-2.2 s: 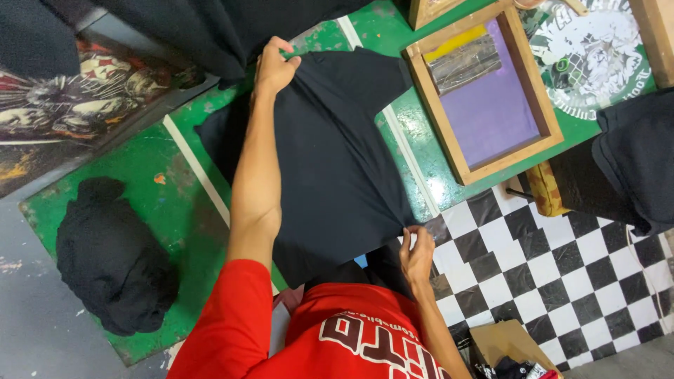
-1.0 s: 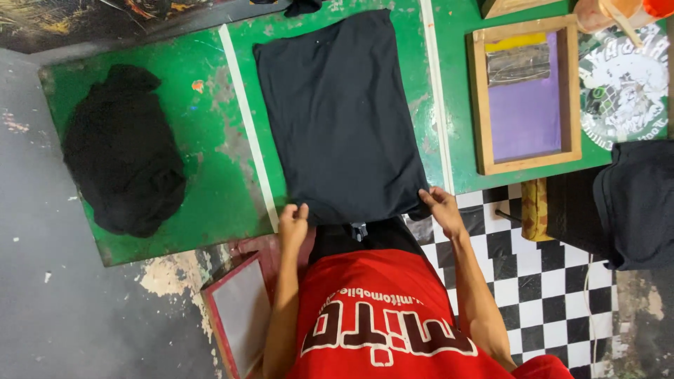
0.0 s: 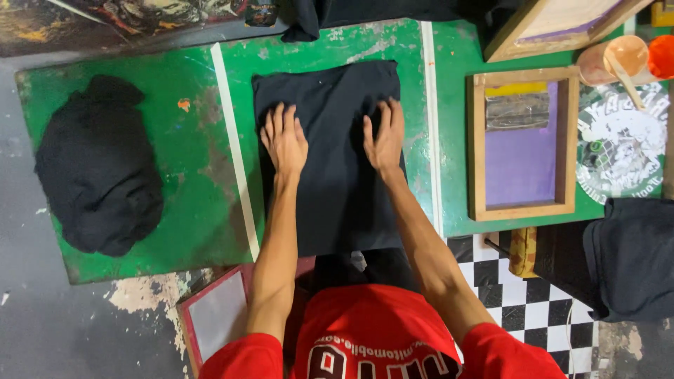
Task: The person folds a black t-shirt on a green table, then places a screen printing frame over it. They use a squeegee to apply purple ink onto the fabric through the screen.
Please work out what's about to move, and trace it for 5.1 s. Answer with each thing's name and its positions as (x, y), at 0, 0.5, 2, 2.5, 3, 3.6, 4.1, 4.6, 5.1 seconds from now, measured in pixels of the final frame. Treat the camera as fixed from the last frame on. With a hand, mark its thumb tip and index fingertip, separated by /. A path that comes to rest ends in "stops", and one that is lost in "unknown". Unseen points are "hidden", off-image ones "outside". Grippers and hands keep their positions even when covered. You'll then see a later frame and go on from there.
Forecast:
black t-shirt: (332, 158) (339, 149) (341, 70) stops
wooden printing frame with purple screen: (522, 143) (522, 143) (522, 143) (520, 144) (514, 155) (510, 165) (468, 184) (371, 178) (347, 160)
left hand: (296, 121)/(294, 107) (300, 71)/(292, 50) (341, 230)/(338, 218) (483, 188)/(484, 183) (506, 171)/(500, 151) (498, 172)/(482, 161) (453, 194)/(435, 182) (336, 184)/(322, 170) (309, 167)/(298, 157)
right hand: (366, 116)/(379, 103) (364, 74)/(378, 46) (422, 232)/(433, 215) (571, 194)/(578, 191) (596, 176)/(603, 167) (593, 181)/(600, 168) (538, 203)/(546, 191) (422, 202)/(433, 192) (391, 175)/(402, 167)

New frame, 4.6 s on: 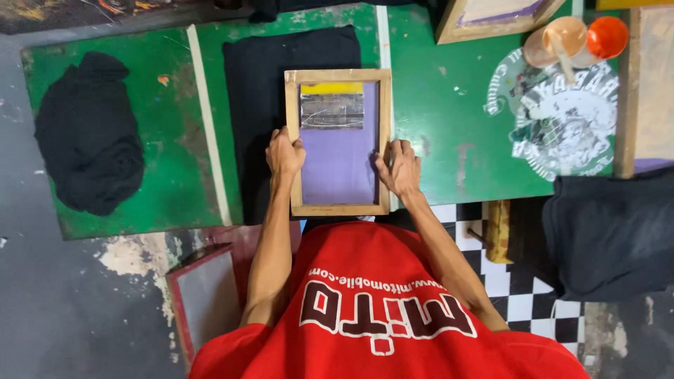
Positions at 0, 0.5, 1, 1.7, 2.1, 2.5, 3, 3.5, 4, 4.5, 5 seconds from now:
wooden printing frame with purple screen: (338, 142) (311, 123) (309, 116) (309, 115) (308, 115) (307, 114) (302, 102) stops
squeegee with yellow blade: (332, 106) (332, 106) (332, 106) (332, 106) (332, 106) (332, 106) (312, 97) (311, 100) (317, 121) (318, 129) (318, 112)
left hand: (299, 141)/(287, 129) (275, 126)/(265, 117) (274, 119)/(265, 111) (274, 118)/(265, 111) (274, 119)/(265, 111) (275, 119)/(255, 104) (302, 107)/(309, 68) (305, 101)/(308, 63) (305, 111)/(310, 82) (306, 118)/(309, 89) (303, 105)/(309, 76)
right hand: (375, 157)/(389, 151) (348, 132)/(361, 126) (348, 125)/(359, 121) (346, 122)/(358, 118) (345, 123)/(356, 119) (343, 124)/(358, 119) (339, 117)/(347, 96) (342, 116)/(344, 97) stops

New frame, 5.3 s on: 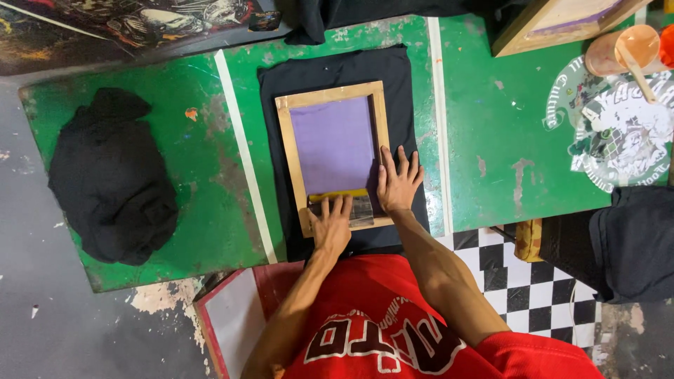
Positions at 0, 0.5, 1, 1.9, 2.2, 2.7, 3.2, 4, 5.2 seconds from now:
wooden printing frame with purple screen: (336, 159) (333, 159) (333, 158) (334, 157) (332, 158) (331, 158) (331, 159) (336, 167) (349, 205)
squeegee with yellow blade: (340, 211) (332, 121) (340, 214) (342, 212) (340, 170) (334, 159) (335, 150) (334, 129) (334, 129)
left hand: (344, 223)/(349, 195) (330, 137)/(340, 108) (344, 224)/(350, 198) (342, 220)/(352, 195) (341, 187)/(349, 154) (335, 168)/(343, 143) (338, 163)/(345, 137) (332, 242)/(316, 220) (323, 268)/(318, 250)
right hand: (381, 167)/(382, 147) (380, 167)/(382, 147) (379, 166)/(380, 146) (379, 166)/(380, 146) (379, 168)/(380, 148) (379, 169)/(381, 149) (378, 169)/(379, 149) (371, 237)/(373, 207) (400, 265)/(395, 250)

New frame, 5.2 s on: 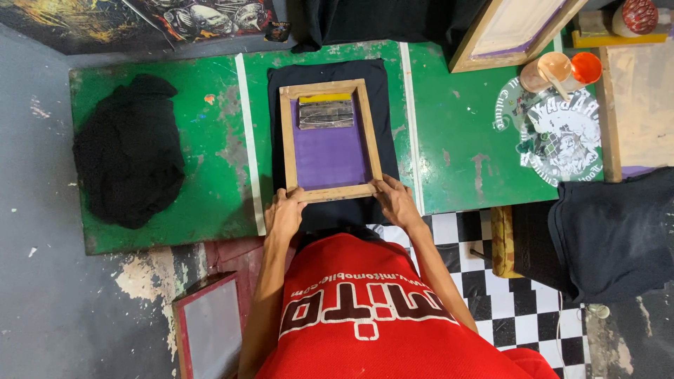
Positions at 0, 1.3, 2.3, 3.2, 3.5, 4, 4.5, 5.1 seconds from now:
wooden printing frame with purple screen: (331, 139) (321, 109) stops
squeegee with yellow blade: (325, 112) (323, 100) (322, 147) (324, 163) (321, 111) (326, 180) (321, 108) (322, 148)
left hand: (305, 203)/(301, 189) (320, 111)/(327, 73) (322, 144)/(325, 115) (322, 154)/(326, 126) (316, 108)/(322, 83) (324, 175)/(328, 148) (317, 105)/(323, 82) (322, 148)/(324, 117)
right hand: (374, 195)/(370, 184) (358, 121)/(361, 107) stops

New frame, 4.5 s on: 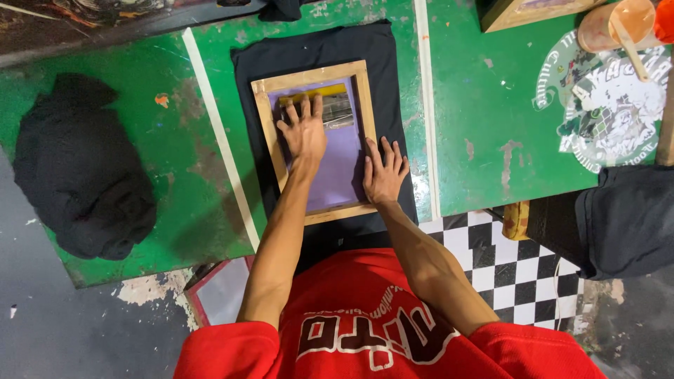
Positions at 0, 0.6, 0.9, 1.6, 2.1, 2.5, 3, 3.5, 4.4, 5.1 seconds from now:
wooden printing frame with purple screen: (316, 143) (318, 142) (315, 142) (314, 148) (315, 151) (317, 153) (329, 178) (336, 202) (331, 155) (316, 133)
squeegee with yellow blade: (316, 109) (322, 164) (312, 109) (316, 132) (312, 110) (319, 110) (319, 110) (319, 110) (319, 110) (317, 101)
left hand: (313, 128)/(318, 97) (325, 186)/(324, 150) (309, 128)/(311, 96) (313, 154)/(316, 121) (314, 164)/(305, 117) (328, 231)/(298, 211) (311, 249)/(304, 233) (312, 262)/(302, 243) (315, 235)/(309, 224) (315, 128)/(321, 83)
right hand: (367, 159)/(368, 139) (365, 157)/(366, 138) (364, 158)/(365, 138) (364, 163)/(365, 144) (363, 164)/(364, 145) (353, 181)/(360, 157) (377, 241)/(376, 222) (386, 262)/(385, 242) (381, 227)/(378, 210) (365, 147)/(368, 128)

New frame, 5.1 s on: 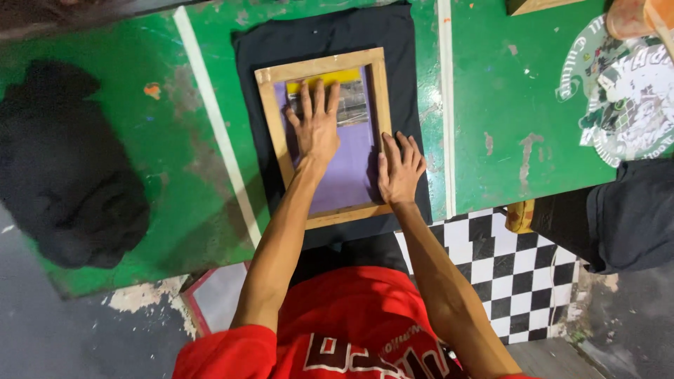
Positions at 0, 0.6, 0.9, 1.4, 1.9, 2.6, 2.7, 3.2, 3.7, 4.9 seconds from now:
squeegee with yellow blade: (326, 100) (334, 187) (332, 185) (324, 133) (324, 148) (333, 214) (330, 189) (324, 157) (318, 145) (321, 108)
left hand: (327, 132)/(335, 84) (336, 207)/(343, 170) (335, 205)/(339, 168) (328, 157)/(330, 118) (330, 171)/(333, 130) (337, 234)/(340, 200) (334, 213)/(337, 172) (332, 183)/(332, 141) (324, 172)/(329, 129) (314, 147)/(332, 103)

